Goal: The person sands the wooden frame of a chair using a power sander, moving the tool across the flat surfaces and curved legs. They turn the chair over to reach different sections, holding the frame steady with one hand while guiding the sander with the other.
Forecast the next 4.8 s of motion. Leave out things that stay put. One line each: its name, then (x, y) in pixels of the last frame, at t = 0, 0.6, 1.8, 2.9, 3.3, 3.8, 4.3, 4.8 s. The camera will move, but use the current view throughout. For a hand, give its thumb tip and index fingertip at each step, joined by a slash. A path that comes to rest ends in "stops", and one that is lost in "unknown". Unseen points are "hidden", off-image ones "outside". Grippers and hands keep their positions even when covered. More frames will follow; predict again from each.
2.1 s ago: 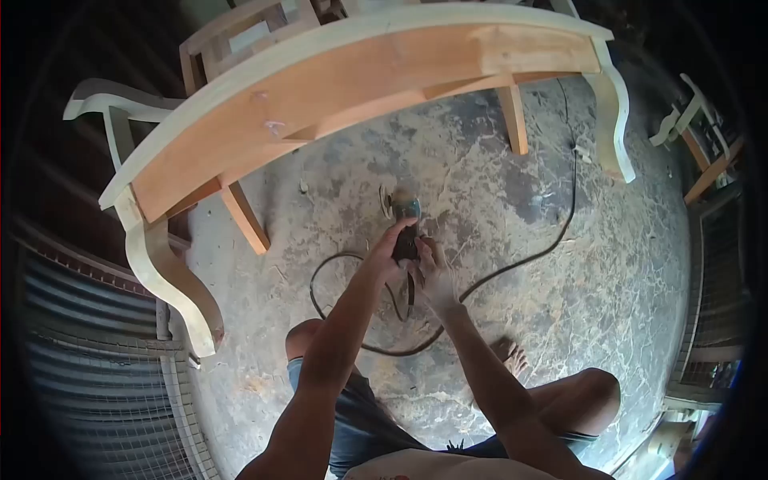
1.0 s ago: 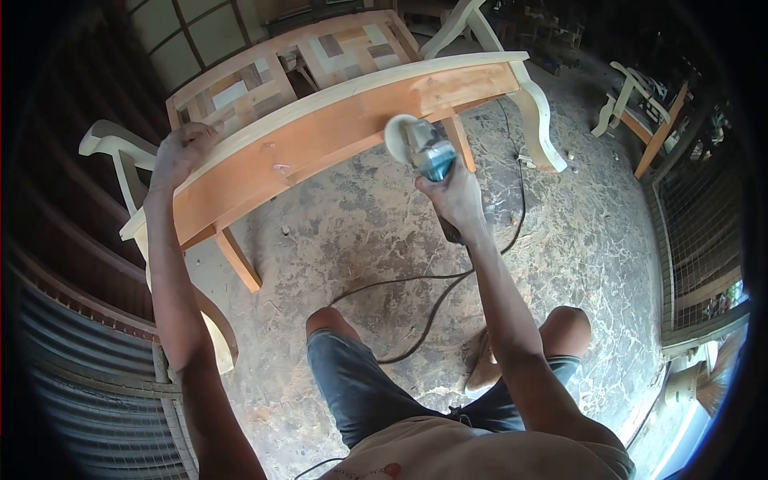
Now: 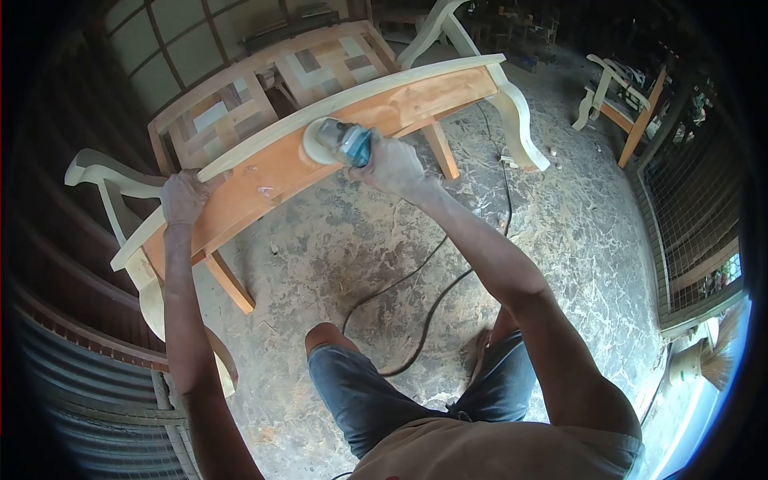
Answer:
teal and grey corded power sander: (348, 144) (389, 120) (453, 117) (333, 170) (431, 124) (388, 133) (446, 103) (466, 112)
right hand: (359, 172)/(377, 145) (398, 146)/(414, 121) (442, 135)/(460, 123) (344, 194)/(366, 163) (426, 142)/(446, 126) (397, 161)/(415, 132) (441, 126)/(459, 114) (456, 133)/(474, 121)

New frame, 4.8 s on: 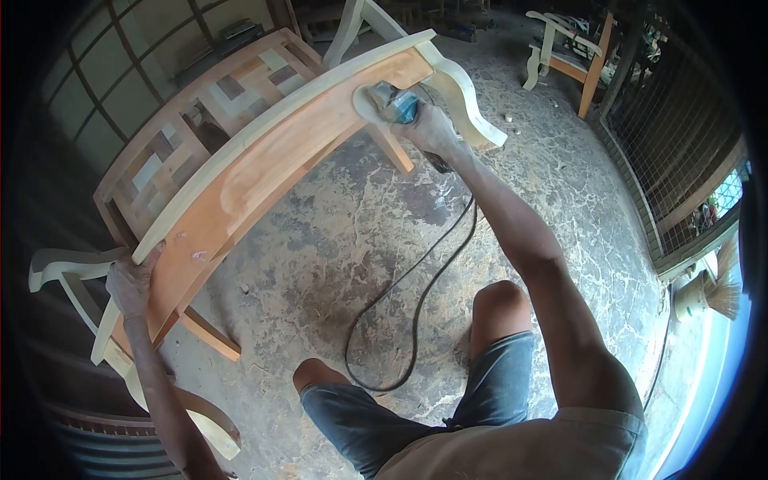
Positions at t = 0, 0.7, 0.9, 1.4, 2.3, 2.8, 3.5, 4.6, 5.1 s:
teal and grey corded power sander: (397, 106) (431, 88) (380, 116) (428, 77) (402, 99) (327, 146) (218, 250) (187, 299) (258, 229)
left hand: (159, 246)/(135, 267) (159, 245)/(137, 261) (159, 245)/(138, 260) (161, 242)/(138, 258) (162, 240)/(140, 250) (160, 246)/(138, 260) (123, 279)/(127, 263) (123, 274)/(128, 270) (123, 281)/(126, 269)
right hand: (390, 132)/(409, 112) (421, 107)/(436, 105) (384, 141)/(399, 117) (417, 94)/(430, 84) (403, 119)/(417, 105) (332, 174)/(348, 144) (232, 275)/(243, 238) (208, 315)/(207, 270) (270, 257)/(283, 221)

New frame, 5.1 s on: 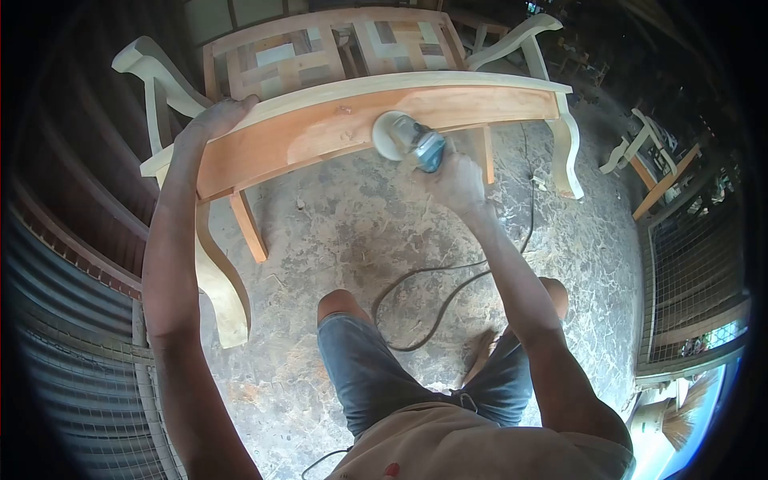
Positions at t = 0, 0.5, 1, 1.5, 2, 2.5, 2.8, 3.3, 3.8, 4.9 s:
teal and grey corded power sander: (421, 146) (374, 146) (457, 137) (295, 149) (414, 115) (327, 135) (421, 115) (347, 141) (443, 119) (255, 156)
left hand: (241, 115)/(249, 108) (205, 126)/(213, 116) (209, 126)/(214, 119) (210, 128)/(217, 119) (211, 126)/(216, 119) (210, 126)/(215, 119) (208, 127)/(213, 120) (211, 126)/(217, 121) (214, 125)/(220, 118) (160, 154)/(161, 151)
right hand: (420, 172)/(442, 153) (370, 174)/(398, 152) (447, 161)/(472, 142) (308, 177)/(327, 139) (415, 141)/(438, 112) (342, 163)/(362, 125) (423, 141)/(447, 118) (354, 169)/(379, 143) (437, 142)/(463, 124) (271, 184)/(281, 143)

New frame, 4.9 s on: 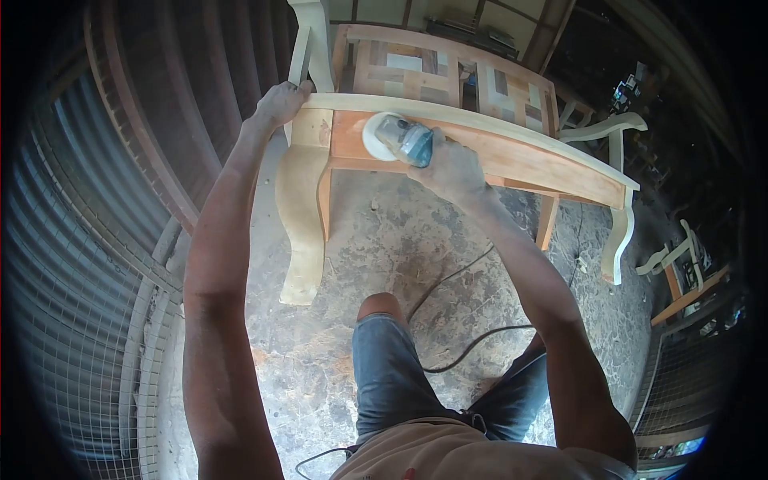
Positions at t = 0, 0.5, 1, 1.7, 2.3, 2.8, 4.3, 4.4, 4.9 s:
teal and grey corded power sander: (408, 143) (382, 136) (378, 154) (427, 164) (473, 175) (405, 147) (438, 160) (413, 162) (490, 170)
right hand: (414, 172)/(434, 143) (393, 163)/(410, 131) (394, 181)/(408, 146) (433, 189)/(450, 153) (476, 196)/(496, 173) (413, 174)/(433, 143) (441, 187)/(463, 160) (425, 189)/(445, 157) (487, 192)/(509, 172)

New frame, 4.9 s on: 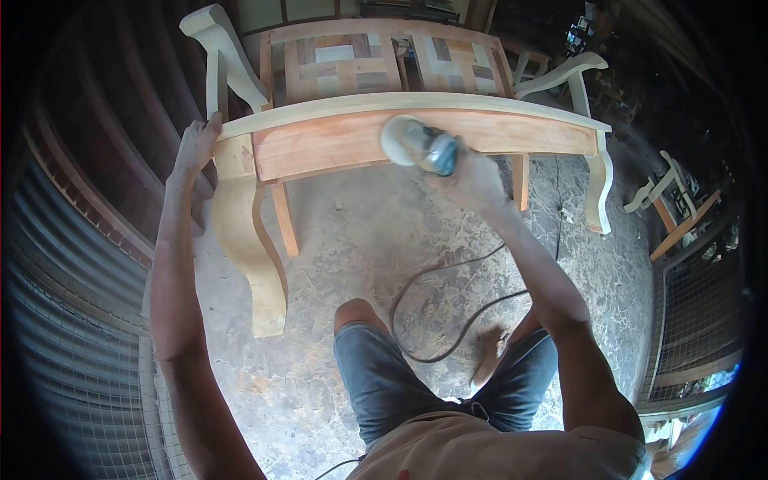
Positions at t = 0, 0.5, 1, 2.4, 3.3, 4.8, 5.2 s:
teal and grey corded power sander: (433, 151) (370, 141) (445, 161) (260, 159) (256, 193) (476, 259) (483, 251)
left hand: (218, 130)/(215, 126) (216, 130)/(213, 129) (213, 136)/(214, 121) (209, 215)/(230, 210) (207, 217)/(230, 211) (223, 176)/(227, 188) (227, 175)/(224, 186)
right hand: (434, 177)/(455, 149) (384, 168)/(400, 133) (440, 187)/(466, 167) (281, 187)/(293, 144) (279, 221)/(282, 182) (483, 285)/(475, 268) (489, 271)/(480, 263)

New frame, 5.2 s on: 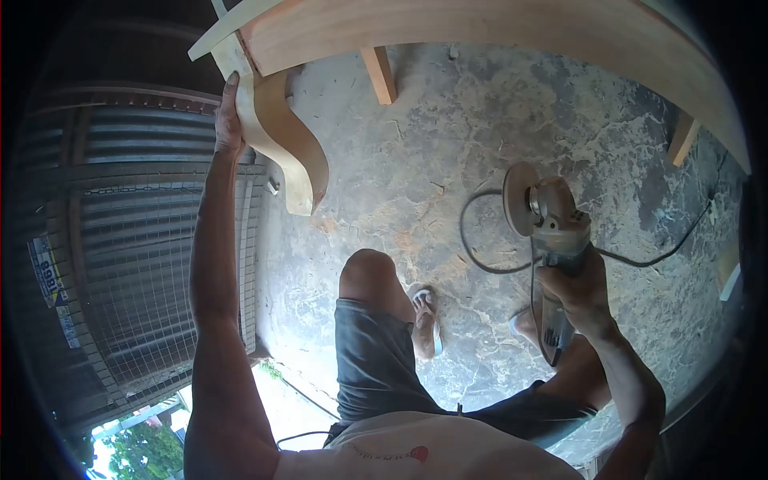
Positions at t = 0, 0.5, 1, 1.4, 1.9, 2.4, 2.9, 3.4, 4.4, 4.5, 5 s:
teal and grey corded power sander: (560, 234) (500, 371) (344, 454) (241, 348) (192, 167) (200, 90) (201, 113) (209, 113) (197, 104) stops
left hand: (230, 75)/(250, 71) (242, 104)/(246, 94) (153, 246)/(164, 227) (120, 39)/(146, 19) outside outside outside outside outside outside outside
right hand: (543, 272)/(548, 245) (444, 395)/(476, 383) (291, 446)/(321, 440) (214, 327)/(237, 334) (164, 156)/(197, 176) (174, 85)/(198, 111) (177, 108)/(199, 135) (185, 105)/(204, 134) (174, 97)/(188, 125) (178, 107)/(189, 135) (175, 102)/(188, 128)

